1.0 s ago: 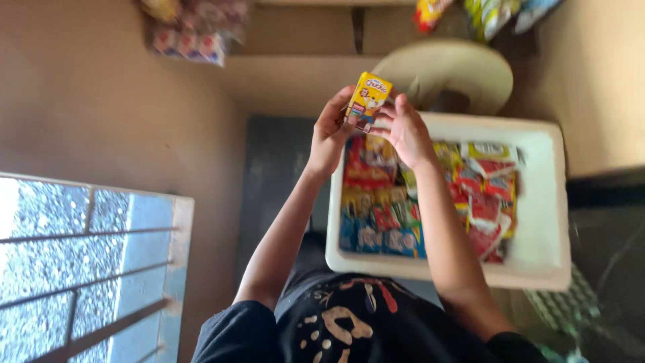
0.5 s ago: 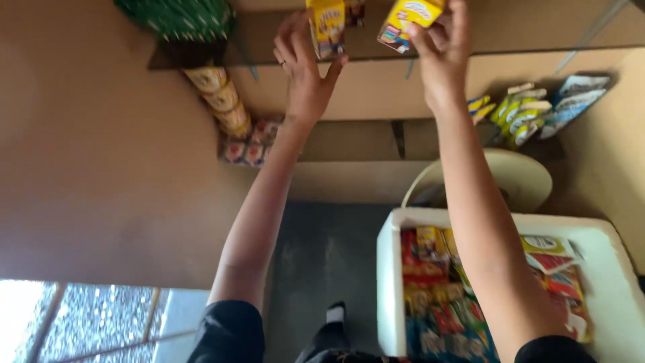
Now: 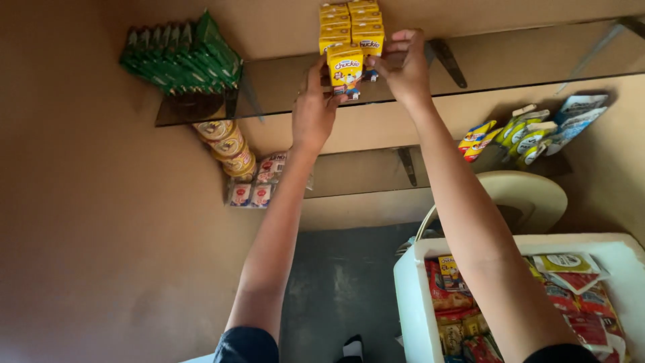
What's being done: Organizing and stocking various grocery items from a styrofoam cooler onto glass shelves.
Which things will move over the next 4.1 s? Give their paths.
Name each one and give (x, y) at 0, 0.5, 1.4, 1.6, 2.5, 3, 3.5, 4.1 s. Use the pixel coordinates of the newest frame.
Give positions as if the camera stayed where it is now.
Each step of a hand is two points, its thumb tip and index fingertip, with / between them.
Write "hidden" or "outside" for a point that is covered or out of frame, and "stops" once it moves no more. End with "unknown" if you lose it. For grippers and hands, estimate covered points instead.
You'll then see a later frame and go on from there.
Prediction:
yellow Chuckie drink carton: (346, 72) (365, 68) hidden hidden hidden hidden hidden hidden
yellow Chuckie drink carton: (450, 273) (450, 273) (450, 273) (450, 273) (450, 273) (466, 270) (457, 279) (392, 136)
left hand: (342, 97)/(322, 56) (358, 92)/(344, 64) (456, 286)/(456, 260) (467, 301)/(462, 263) (450, 290)/(433, 272) (464, 279)/(448, 272) (466, 294)/(447, 286) (395, 157)/(367, 127)
right hand: (371, 58)/(397, 31) (373, 79)/(387, 62) (470, 234)/(464, 228) (470, 269)/(467, 252) (482, 306)/(478, 272) (482, 312)/(484, 274) (489, 309)/(481, 281) (430, 185)/(428, 147)

